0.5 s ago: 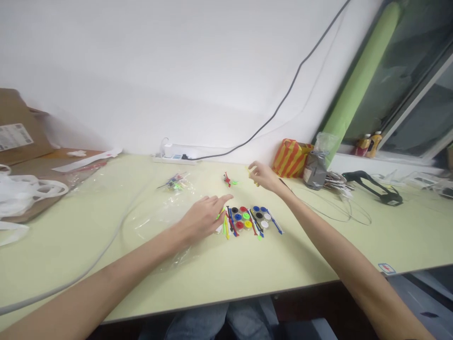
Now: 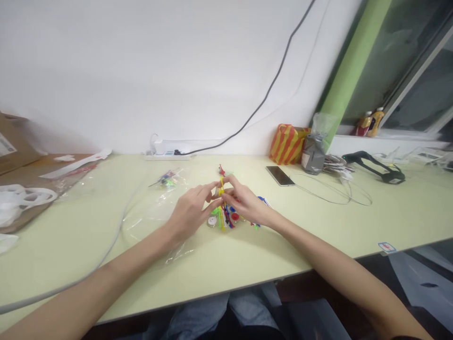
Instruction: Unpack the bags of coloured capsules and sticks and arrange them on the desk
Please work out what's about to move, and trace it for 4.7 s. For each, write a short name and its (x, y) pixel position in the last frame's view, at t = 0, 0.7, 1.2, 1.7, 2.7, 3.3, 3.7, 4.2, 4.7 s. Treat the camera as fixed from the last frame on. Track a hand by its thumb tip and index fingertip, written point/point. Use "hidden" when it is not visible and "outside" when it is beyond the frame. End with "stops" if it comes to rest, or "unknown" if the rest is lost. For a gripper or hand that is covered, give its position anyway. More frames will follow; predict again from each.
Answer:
yellow plastic stick: (222, 190) (230, 198) (234, 196) (278, 201) hidden (281, 211) stops
yellow round capsule: (222, 193) (223, 204) (220, 207) (217, 209) (221, 202) (219, 200) (261, 196) (271, 211) (270, 212)
left hand: (220, 200)/(220, 185) (227, 209)/(218, 210) (219, 208)/(218, 214) (216, 211)/(216, 213) (223, 210)/(220, 203) (223, 209)/(218, 198) (219, 203)/(222, 187) (217, 205)/(224, 194) (217, 206)/(226, 196)
right hand: (220, 196)/(220, 190) (227, 208)/(224, 211) (233, 195)/(239, 207) (271, 197)/(274, 202) (225, 203)/(223, 201) (216, 204)/(219, 203) (260, 199)/(259, 197) (271, 215)/(272, 211) (269, 210)/(271, 205)

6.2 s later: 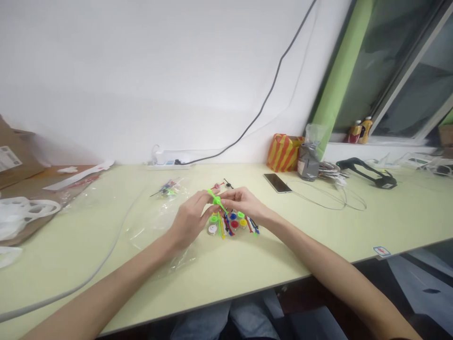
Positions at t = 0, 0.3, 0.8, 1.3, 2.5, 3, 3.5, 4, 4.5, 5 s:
green plastic stick: (222, 206) (216, 204) (221, 210) (222, 211) (222, 205) (222, 208) (258, 181) (277, 214) stops
green round capsule: (217, 200) (215, 206) (220, 211) (220, 212) (218, 210) (220, 209) (217, 218) (217, 216) (219, 213) (219, 212)
left hand: (217, 205)/(217, 202) (219, 210)/(212, 214) (224, 216)/(219, 214) (222, 217)/(215, 219) (221, 213)/(217, 212) (220, 221)/(219, 222) (217, 219)/(214, 224) (219, 220)/(218, 221) (223, 218)/(219, 211) (225, 218)/(218, 210)
right hand: (218, 203)/(214, 205) (218, 207)/(220, 206) (220, 209)/(227, 211) (224, 215)/(225, 213) (221, 215)/(229, 212) (223, 216)/(229, 216) (260, 186)/(260, 187) (268, 204)/(278, 210) (267, 205)/(277, 211) (251, 194)/(257, 202)

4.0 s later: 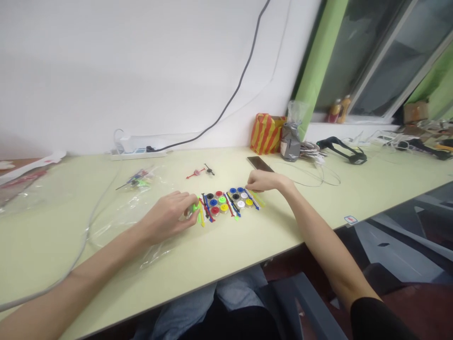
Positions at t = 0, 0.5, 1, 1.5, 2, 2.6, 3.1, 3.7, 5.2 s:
green round capsule: (194, 207) (196, 203) (195, 202) (199, 203) (254, 199) (259, 186) (254, 187) stops
black plastic stick: (209, 170) (209, 170) (209, 170) (209, 170) (209, 170) (209, 170) (209, 170) (202, 167) (242, 179)
black round capsule: (209, 171) (209, 171) (209, 171) (209, 171) (209, 171) (209, 171) (209, 171) (204, 168) (172, 201)
left hand: (196, 210)/(195, 212) (200, 207)/(196, 200) (203, 207)/(195, 200) (205, 211)/(197, 200) (199, 204)/(201, 190) (199, 207)/(204, 187) (198, 206)/(205, 187) (191, 199)/(200, 186) (187, 198)/(185, 197)
right hand: (250, 189)/(259, 194) (249, 190)/(259, 195) (229, 180)/(237, 187) (202, 205)/(202, 204) (254, 201)/(257, 201) (262, 185)/(262, 186) (255, 176)/(255, 179) (210, 171)/(209, 170) (233, 165)/(242, 176)

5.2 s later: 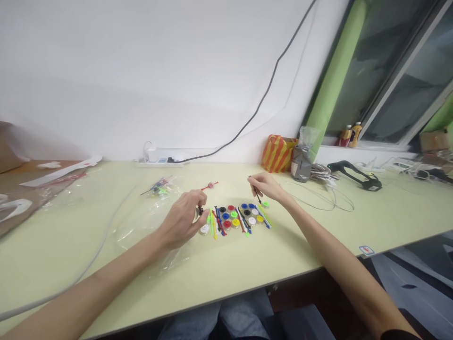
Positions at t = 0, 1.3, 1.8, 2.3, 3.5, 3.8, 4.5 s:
black round capsule: (200, 210) (207, 210) (205, 215) (222, 211) (271, 208) stops
left hand: (206, 208)/(204, 208) (212, 212)/(210, 207) (215, 215)/(207, 211) (217, 219)/(215, 194) (214, 215)/(218, 191) stops
right hand: (247, 181)/(255, 192) (243, 193)/(246, 201) (205, 213)/(205, 215) (221, 214)/(224, 215) (278, 210)/(277, 209) (277, 209)/(275, 208) (274, 191)/(272, 191)

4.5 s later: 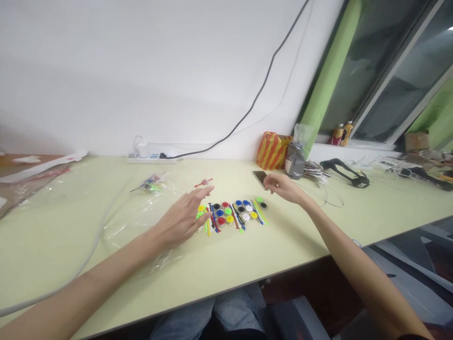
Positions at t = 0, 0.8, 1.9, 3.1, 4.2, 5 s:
red plastic stick: (204, 182) (216, 175) (209, 204) (215, 205) stops
red round capsule: (205, 181) (219, 175) (209, 204) (213, 204) stops
left hand: (209, 211)/(214, 187) (201, 207)/(207, 192) (213, 215)/(211, 212) (208, 216)/(213, 204) (211, 216)/(210, 209) (211, 211)/(211, 204)
right hand: (268, 188)/(266, 187) (219, 184)/(221, 180) (216, 207)/(210, 204) (216, 207)/(215, 208) (219, 213)/(215, 211) (218, 209)/(213, 208)

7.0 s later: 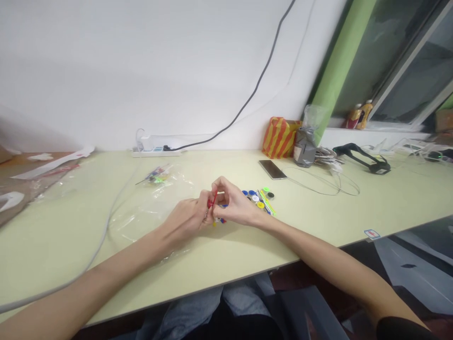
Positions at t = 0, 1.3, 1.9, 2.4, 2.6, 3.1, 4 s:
red plastic stick: (214, 198) (229, 183) (269, 186) (265, 196) (265, 197) (266, 199) hidden
red round capsule: (210, 203) (199, 191) (202, 193) (203, 194) (202, 194) (204, 195) (212, 198)
left hand: (212, 210)/(210, 207) (202, 193)/(198, 193) (207, 197)/(201, 193) (207, 198)/(201, 194) (208, 199)/(201, 194) (210, 200)/(203, 196) (214, 203)/(206, 195)
right hand: (213, 212)/(215, 196) (235, 180)/(232, 182) (261, 174)/(264, 185) (259, 186)/(264, 189) (258, 188)/(262, 189) (258, 192)/(260, 191) (221, 200)/(218, 201)

